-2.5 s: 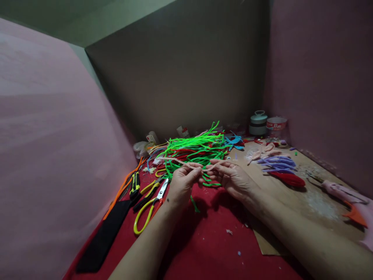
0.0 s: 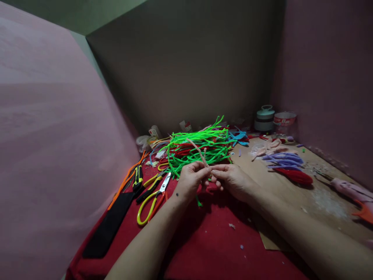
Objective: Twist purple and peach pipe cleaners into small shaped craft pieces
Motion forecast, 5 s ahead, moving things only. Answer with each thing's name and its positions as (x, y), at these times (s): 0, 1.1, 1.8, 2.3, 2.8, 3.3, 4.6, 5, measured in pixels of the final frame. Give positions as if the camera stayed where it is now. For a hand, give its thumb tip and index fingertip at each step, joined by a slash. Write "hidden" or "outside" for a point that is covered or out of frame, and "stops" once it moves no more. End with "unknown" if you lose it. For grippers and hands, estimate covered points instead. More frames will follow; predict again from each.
peach pipe cleaner: (206, 166) (207, 166) (209, 166) (216, 161) (216, 161) (213, 162) (212, 168) (211, 170)
left hand: (214, 168)/(211, 171) (213, 169)/(211, 172) (213, 170)/(212, 170) (214, 169)/(214, 170) (221, 177)/(221, 181) (220, 180)/(218, 185) (211, 173)/(214, 174) (212, 175)/(211, 178)
right hand: (210, 171)/(206, 171) (211, 174)/(213, 177) (213, 175)/(214, 176) (215, 167)/(217, 168) (215, 167)/(217, 168) (214, 169)/(215, 170) (212, 178)/(216, 182) (213, 180)/(215, 184)

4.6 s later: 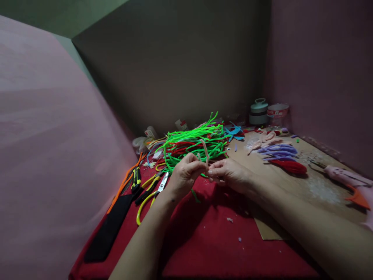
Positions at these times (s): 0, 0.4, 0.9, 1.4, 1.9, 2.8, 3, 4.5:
peach pipe cleaner: (207, 165) (206, 167) (207, 166) (210, 169) (205, 168) (200, 169) (200, 169) (205, 176)
left hand: (206, 169)/(210, 171) (207, 171)/(207, 174) (206, 171)/(206, 175) (207, 175)/(206, 176) (203, 176)/(204, 180) (202, 172)/(202, 164) (204, 171)/(202, 172) (203, 172)/(203, 178)
right hand: (207, 174)/(212, 178) (209, 177)/(211, 180) (208, 177)/(211, 180) (206, 179)/(212, 184) (207, 178)/(208, 183) (205, 168)/(207, 173) (206, 170)/(207, 176) (206, 174)/(201, 174)

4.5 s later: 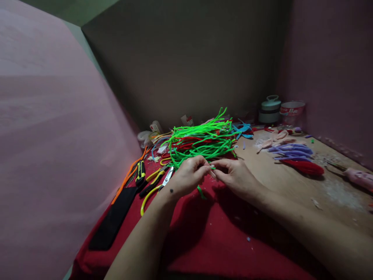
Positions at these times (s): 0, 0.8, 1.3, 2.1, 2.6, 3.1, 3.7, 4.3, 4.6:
left hand: (211, 167)/(210, 173) (208, 167)/(209, 171) (211, 167)/(211, 169) (216, 167)/(212, 170) (220, 163)/(214, 166) (220, 171)/(214, 173) (217, 174)/(214, 179) (222, 170)/(217, 176) (218, 176)/(214, 177)
right hand: (214, 170)/(208, 170) (212, 173)/(215, 184) (214, 176)/(221, 185) (214, 173)/(217, 176) (213, 169)/(217, 174) (214, 165)/(218, 167) (215, 163)/(213, 169) (217, 160)/(216, 161) (219, 157)/(217, 159)

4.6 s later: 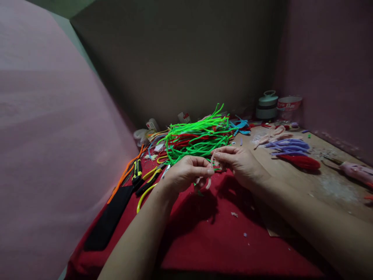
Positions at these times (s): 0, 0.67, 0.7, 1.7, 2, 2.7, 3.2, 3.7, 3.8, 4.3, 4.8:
peach pipe cleaner: (213, 166) (212, 159) (212, 159) (214, 160) (216, 158) (216, 160) (216, 162) (215, 162) (214, 162) (211, 156) (211, 154)
left hand: (214, 172)/(210, 174) (215, 161)/(209, 160) (215, 161)/(209, 161) (221, 164)/(214, 163) (214, 161)/(215, 166) (213, 177)/(216, 170) (218, 165)/(216, 168) (216, 162)/(214, 168) (215, 161)/(214, 167) (212, 156)/(209, 163) (212, 158)/(210, 163)

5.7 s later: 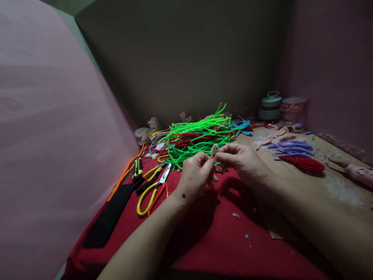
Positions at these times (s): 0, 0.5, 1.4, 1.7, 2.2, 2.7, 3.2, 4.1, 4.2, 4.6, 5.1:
peach pipe cleaner: (214, 155) (216, 157) (215, 162) (218, 165) (219, 161) (218, 163) (220, 162) (218, 161) (218, 160) (219, 165) (216, 171)
left hand: (217, 159)/(215, 167) (215, 163)/(215, 169) (218, 166)/(217, 167) (222, 167)/(215, 167) (217, 164)/(215, 166) (218, 170)/(213, 169) (221, 170)/(217, 173) (220, 169)/(216, 172) (219, 168)/(216, 171) (225, 165)/(220, 172) (222, 163)/(217, 172)

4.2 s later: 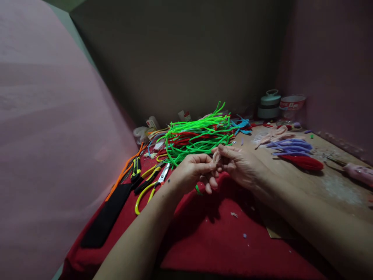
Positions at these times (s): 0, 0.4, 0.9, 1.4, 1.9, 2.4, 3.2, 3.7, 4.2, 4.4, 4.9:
peach pipe cleaner: (216, 159) (218, 164) (214, 170) (215, 174) (216, 153) (208, 161) (211, 163) (209, 158) (213, 153) stops
left hand: (217, 167)/(214, 171) (223, 164)/(219, 171) (220, 163)/(215, 171) (220, 163)/(216, 170) (216, 160)/(215, 168) (209, 156)/(211, 161) (212, 161)/(212, 163) (207, 151)/(208, 157) (214, 163)/(214, 166) (213, 162)/(214, 164) (211, 160)/(213, 164)
right hand: (219, 148)/(216, 156) (214, 154)/(216, 158) (215, 152)/(212, 159) (212, 156)/(212, 161) (212, 154)/(210, 157) (207, 166)/(205, 170) (206, 168)/(210, 172) (209, 164)/(207, 167) (214, 159)/(215, 158) (214, 159)/(214, 157) (213, 158)/(214, 161)

